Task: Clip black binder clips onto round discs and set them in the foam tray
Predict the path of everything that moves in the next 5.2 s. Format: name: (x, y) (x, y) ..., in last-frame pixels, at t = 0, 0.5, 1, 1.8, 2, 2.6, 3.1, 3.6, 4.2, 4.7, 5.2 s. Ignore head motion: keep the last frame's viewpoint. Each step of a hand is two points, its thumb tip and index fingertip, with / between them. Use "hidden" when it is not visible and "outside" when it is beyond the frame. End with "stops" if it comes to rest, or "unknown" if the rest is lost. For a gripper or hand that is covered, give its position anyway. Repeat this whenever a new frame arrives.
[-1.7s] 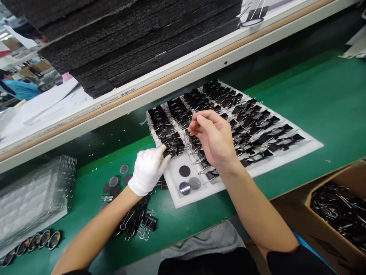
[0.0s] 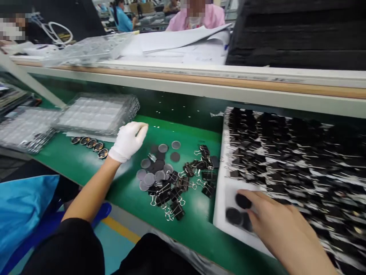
dark round disc: (243, 201) (240, 195) (237, 189) (218, 179) (212, 162) (225, 172) (213, 181) (223, 184) (231, 185) (238, 168) (236, 169)
small round speaker with copper centre: (104, 154) (104, 153) (130, 162) (194, 171) (209, 167) (224, 175) (214, 186) (224, 189) (231, 190) (235, 171) (233, 171)
black binder clip: hidden hidden hidden hidden hidden (190, 168) (202, 163) (217, 174) (217, 175) (226, 170) (225, 170)
left hand: (145, 128)/(148, 127) (110, 151)/(101, 148) (135, 163)/(134, 153) (197, 163)/(197, 158) (219, 150)/(221, 153) (190, 176)/(188, 163) (200, 156)/(191, 158) (212, 172)/(185, 174) (209, 179)/(186, 175) (211, 172)/(194, 175) (212, 172)/(197, 180)

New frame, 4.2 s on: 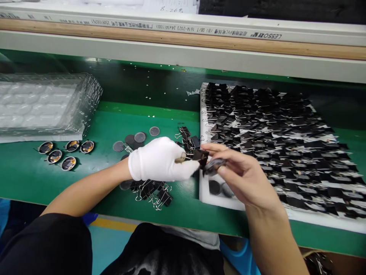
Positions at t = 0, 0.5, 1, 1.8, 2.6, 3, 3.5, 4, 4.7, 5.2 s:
dark round disc: (215, 164) (219, 146) (217, 146) (207, 161) (237, 153) (231, 178) (229, 185) (237, 164) (232, 159) (225, 156)
small round speaker with copper centre: (214, 168) (218, 148) (216, 149) (207, 163) (236, 156) (231, 181) (228, 188) (236, 166) (231, 162) (224, 157)
black binder clip: (200, 157) (208, 150) (207, 150) (204, 174) (234, 177) (248, 179) (246, 184) (246, 174) (247, 161) (234, 157)
black binder clip: hidden hidden hidden (199, 144) (205, 153) (212, 178) (212, 186) (225, 167) (219, 159) (216, 155)
left hand: (193, 163)/(168, 164) (194, 155)/(177, 162) (195, 155)/(181, 166) (190, 142)/(171, 154) (194, 158)/(170, 161) (201, 186)/(180, 182) (201, 193)/(180, 189) (215, 164)/(198, 183) (223, 165)/(207, 169) (218, 161)/(205, 152)
right hand: (215, 166)/(213, 160) (219, 146)/(216, 145) (217, 146)/(212, 146) (205, 162)/(200, 154) (225, 157)/(228, 149) (228, 189)/(224, 185) (227, 194)/(221, 191) (236, 163)/(225, 168) (274, 172)/(298, 131) (359, 144)/outside

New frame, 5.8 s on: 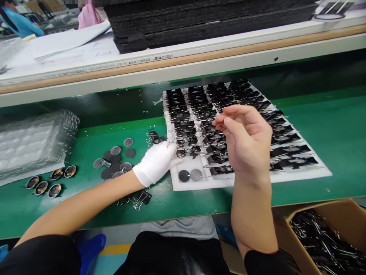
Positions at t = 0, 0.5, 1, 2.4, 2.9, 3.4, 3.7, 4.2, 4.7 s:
dark round disc: (184, 176) (185, 178) (168, 175) (159, 151) (160, 156) (164, 154) (172, 141) (173, 144) (191, 131)
small round speaker with copper centre: (70, 171) (71, 173) (71, 174) (162, 154) (162, 159) (167, 157) (174, 145) (175, 147) (195, 133)
black binder clip: hidden hidden hidden hidden (152, 149) (160, 155) (158, 153) (166, 152) (194, 146)
left hand: (182, 159)/(172, 150) (94, 142)/(95, 138) (80, 180)/(74, 168) (152, 168)/(134, 167) (141, 141)/(138, 155) (159, 165)/(135, 168) (153, 161)/(131, 167) (153, 160)/(144, 170) (153, 152)/(142, 163)
right hand: (225, 118)/(223, 111) (187, 178)/(184, 178) (169, 181)/(168, 176) (158, 150)/(159, 151) (160, 157)/(157, 149) (164, 159)/(162, 151) (171, 145)/(170, 142) (170, 152)/(171, 144) (191, 130)/(187, 136)

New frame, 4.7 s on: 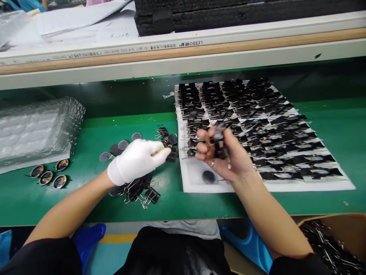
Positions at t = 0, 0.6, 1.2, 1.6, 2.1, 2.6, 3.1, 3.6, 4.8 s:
dark round disc: (221, 131) (184, 165) (197, 156) (196, 162) (197, 154) (203, 157) (202, 159) hidden hidden
dark round disc: (209, 176) (209, 176) (209, 176) (209, 176) (209, 176) (215, 179) (223, 183) (207, 181) (164, 172)
small round speaker with copper centre: (221, 134) (184, 168) (197, 159) (196, 165) (197, 156) (202, 159) (202, 161) hidden hidden
small round speaker with copper centre: (60, 182) (60, 182) (60, 182) (60, 182) (60, 182) (60, 182) (60, 182) (60, 182) (100, 171)
black binder clip: (221, 149) (215, 152) (211, 155) (208, 159) (210, 157) (212, 156) (212, 159) hidden hidden
black binder clip: (171, 155) (176, 159) (184, 160) (186, 167) (186, 158) (193, 157) (195, 160) hidden hidden
left hand: (167, 150)/(154, 161) (168, 171)/(150, 164) (174, 169)/(159, 173) (177, 175)/(163, 179) (181, 154)/(173, 170) (192, 162)/(188, 154) (196, 166)/(188, 155) (115, 139)/(121, 133) (115, 172)/(103, 166)
right hand: (222, 131)/(211, 136) (176, 174)/(174, 167) (196, 163)/(193, 156) (195, 170)/(194, 162) (205, 158)/(196, 158) (206, 183)/(204, 172) (232, 186)/(226, 182) (205, 183)/(199, 174) (159, 175)/(159, 166)

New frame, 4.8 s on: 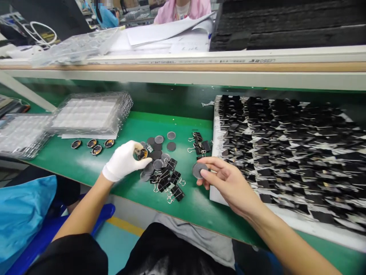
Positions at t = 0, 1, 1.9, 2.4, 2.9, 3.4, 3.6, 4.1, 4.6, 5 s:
dark round disc: (200, 170) (224, 158) (215, 164) (231, 148) (235, 149) (230, 157) (233, 159) (224, 164) (222, 173) (234, 164)
small round speaker with copper centre: (142, 154) (226, 159) (216, 163) (231, 148) (234, 150) (231, 156) (232, 158) (224, 163) (222, 172) (234, 165)
black binder clip: hidden (172, 162) (208, 156) (212, 153) (223, 154) (232, 169) (236, 173) (241, 172) (245, 170) (248, 169)
black binder clip: hidden hidden hidden hidden hidden (202, 168) (201, 156) (211, 155) (210, 168) (212, 158)
left hand: (150, 159)/(142, 151) (176, 160)/(162, 155) (202, 165)/(181, 158) (205, 158)/(186, 159) (205, 154)/(192, 162) (206, 161)/(195, 157) (203, 151)/(193, 154) (200, 153)/(190, 157) (209, 184)/(181, 167) (206, 167)/(186, 166)
right hand: (198, 171)/(196, 163) (225, 157)/(224, 153) (214, 167)/(210, 159) (233, 149)/(233, 144) (235, 149)/(233, 144) (232, 153)/(222, 153) (231, 159)/(221, 159) (216, 171)/(217, 162) (212, 182)/(210, 172) (225, 170)/(223, 159)

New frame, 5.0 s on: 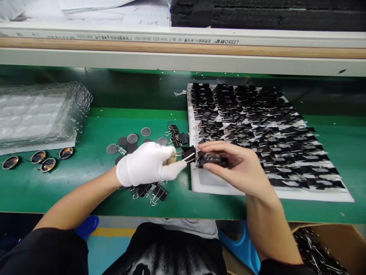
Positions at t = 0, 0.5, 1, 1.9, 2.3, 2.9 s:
dark round disc: (210, 159) (207, 166) (210, 172) (237, 194) (238, 199) (220, 182)
small round speaker with copper centre: (210, 162) (207, 170) (209, 175) (237, 197) (238, 201) (219, 184)
black binder clip: (223, 161) (222, 163) (230, 175) (243, 194) (248, 200) (231, 181)
black binder clip: (189, 154) (198, 169) (199, 172) (218, 192) (222, 196) (209, 181)
left hand: (184, 165)/(165, 167) (193, 179)/(175, 181) (198, 161)/(187, 184) (217, 196)/(210, 191) (221, 205)/(212, 201) (214, 191)/(206, 178)
right hand: (203, 165)/(200, 155) (208, 175)/(200, 171) (213, 177)/(204, 167) (236, 203)/(235, 181) (237, 202)/(233, 189) (252, 198)/(270, 172)

